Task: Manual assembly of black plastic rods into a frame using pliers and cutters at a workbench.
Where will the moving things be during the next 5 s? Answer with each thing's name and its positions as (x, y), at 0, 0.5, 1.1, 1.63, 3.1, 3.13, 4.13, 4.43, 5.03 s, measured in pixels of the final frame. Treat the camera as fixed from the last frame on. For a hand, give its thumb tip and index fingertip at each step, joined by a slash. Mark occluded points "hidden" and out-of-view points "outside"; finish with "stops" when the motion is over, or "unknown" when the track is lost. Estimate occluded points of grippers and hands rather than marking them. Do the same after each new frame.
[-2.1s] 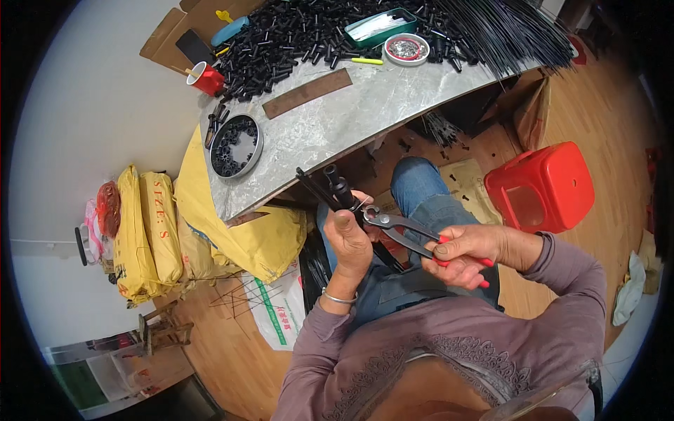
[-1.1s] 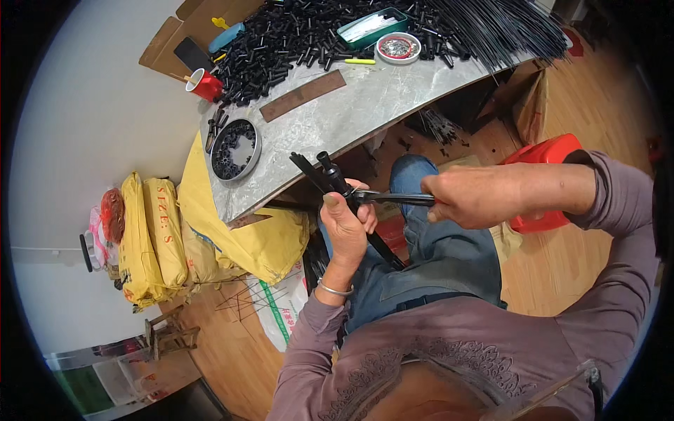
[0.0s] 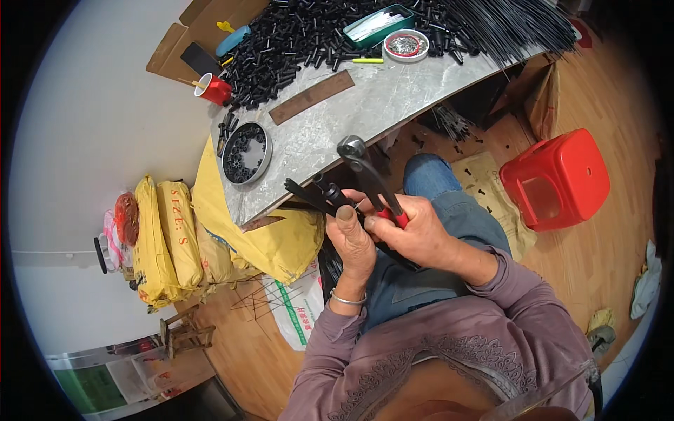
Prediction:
red-handled end-cutting pliers: (381, 197) (403, 187) (416, 195) (419, 202) (435, 226) (438, 224) (436, 221) (425, 201) (420, 216)
left hand: (342, 208)/(360, 196) (327, 203)/(358, 198) (337, 198)/(356, 195) (342, 189)/(356, 192) (343, 207)/(372, 196) (344, 205)/(373, 196) (348, 203)/(373, 193) (327, 194)/(368, 188) (331, 185)/(376, 191)
right hand: (370, 221)/(358, 202) (420, 200)/(413, 179) (449, 206)/(439, 189) (438, 219)/(433, 201) (457, 240)/(455, 247) (459, 244)/(457, 246) (457, 241)/(460, 249) (444, 221)/(436, 207) (420, 229)/(434, 244)

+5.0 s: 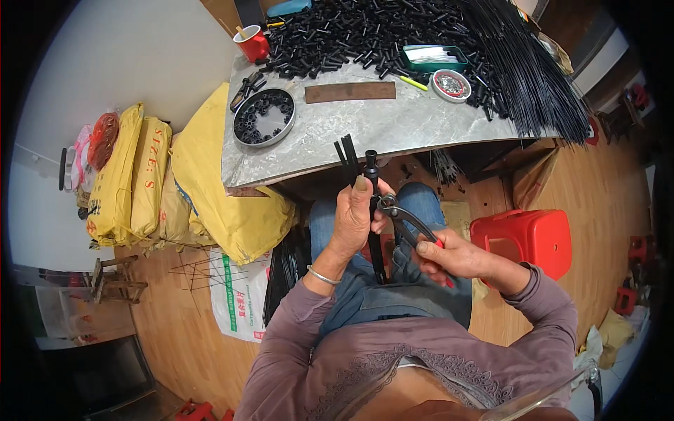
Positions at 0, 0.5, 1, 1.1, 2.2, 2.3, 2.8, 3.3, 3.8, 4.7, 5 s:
red-handled end-cutting pliers: (419, 235) (452, 119) (476, 93) (471, 93) (397, 179) (394, 180) (396, 175) (405, 168) stops
bundle of black rods forming a frame: (372, 216) (377, 207) (386, 202) (381, 202) (363, 222) (362, 221) (362, 216) (363, 218) (370, 218) stops
left hand: (359, 177)/(390, 198) (364, 158)/(388, 177) (391, 147)/(409, 170) (384, 148)/(404, 170) (344, 187)/(368, 184) (344, 187)/(366, 185) (347, 182)/(368, 181) (351, 184)/(370, 180) (359, 185)/(378, 176) (370, 185)/(382, 175) (367, 185)/(379, 175)
right hand: (417, 245)/(422, 263) (459, 128)/(461, 122) (461, 75)/(463, 69) (454, 73)/(458, 67) (372, 184)/(357, 183) (369, 185)/(356, 184) (371, 181)/(358, 180) (386, 170)/(382, 192) (385, 169)/(378, 188) (387, 160)/(381, 170) (386, 162)/(380, 174)

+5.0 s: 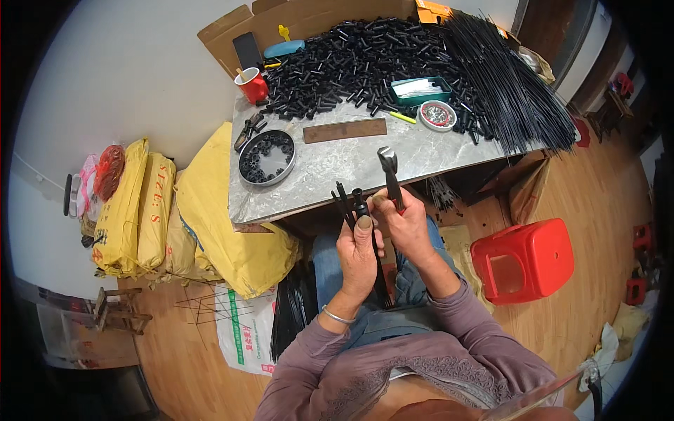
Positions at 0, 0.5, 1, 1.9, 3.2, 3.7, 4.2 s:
red-handled end-cutting pliers: (395, 196) (398, 199) (393, 202) (418, 179) (386, 207) stops
bundle of black rods forming a frame: (373, 245) (368, 245) (368, 244) (387, 236) (364, 248) stops
left hand: (364, 217)/(374, 207) (353, 212)/(369, 202) (355, 212)/(369, 203) (382, 209)/(384, 204) (350, 215)/(361, 205) stops
right hand: (380, 195)/(375, 206) (378, 210)/(375, 218) (376, 216)/(373, 223) (398, 190)/(397, 194) (369, 215)/(365, 222) stops

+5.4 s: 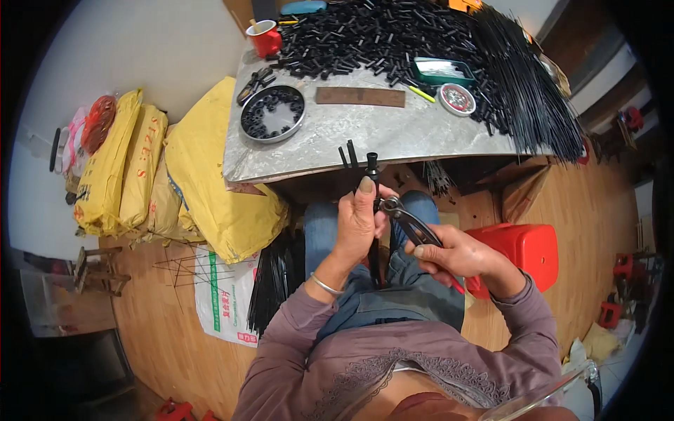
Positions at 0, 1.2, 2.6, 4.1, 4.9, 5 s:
red-handled end-cutting pliers: (421, 238) (444, 236) (410, 125) stops
bundle of black rods forming a frame: (373, 221) (379, 221) (428, 222) (380, 228) (384, 226) (390, 224)
left hand: (362, 178)/(391, 199) (366, 174)/(394, 204) (299, 194)/(331, 201) (376, 197)/(381, 189) (378, 185)/(387, 170) (381, 182)/(390, 167)
right hand: (418, 252)/(415, 256) (427, 244)/(428, 254) (475, 213)/(459, 207) (377, 207)/(378, 198) (387, 194)/(389, 195) (395, 189)/(395, 191)

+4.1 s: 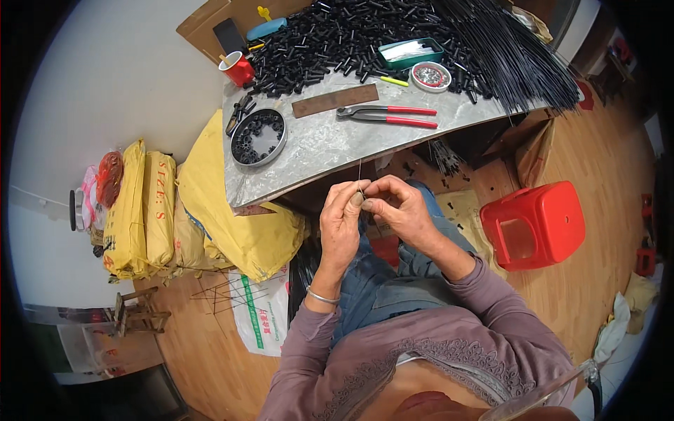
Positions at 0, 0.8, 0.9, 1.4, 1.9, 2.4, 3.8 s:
bundle of black rods forming a frame: (374, 223) (375, 220) (379, 218) (391, 223) (389, 223) (387, 237) (367, 212)
left hand: (362, 194)/(367, 185) (359, 183)/(368, 166) (361, 179)/(371, 162) (376, 186)/(380, 168) (370, 186)/(372, 191) (380, 184)/(377, 189) (323, 154)/(337, 157)
right hand: (367, 204)/(367, 194) (369, 189)/(374, 190) (374, 183)/(377, 184) (390, 185)/(388, 190) (381, 192)/(386, 201) (378, 213)/(375, 208) (352, 195)/(358, 195)

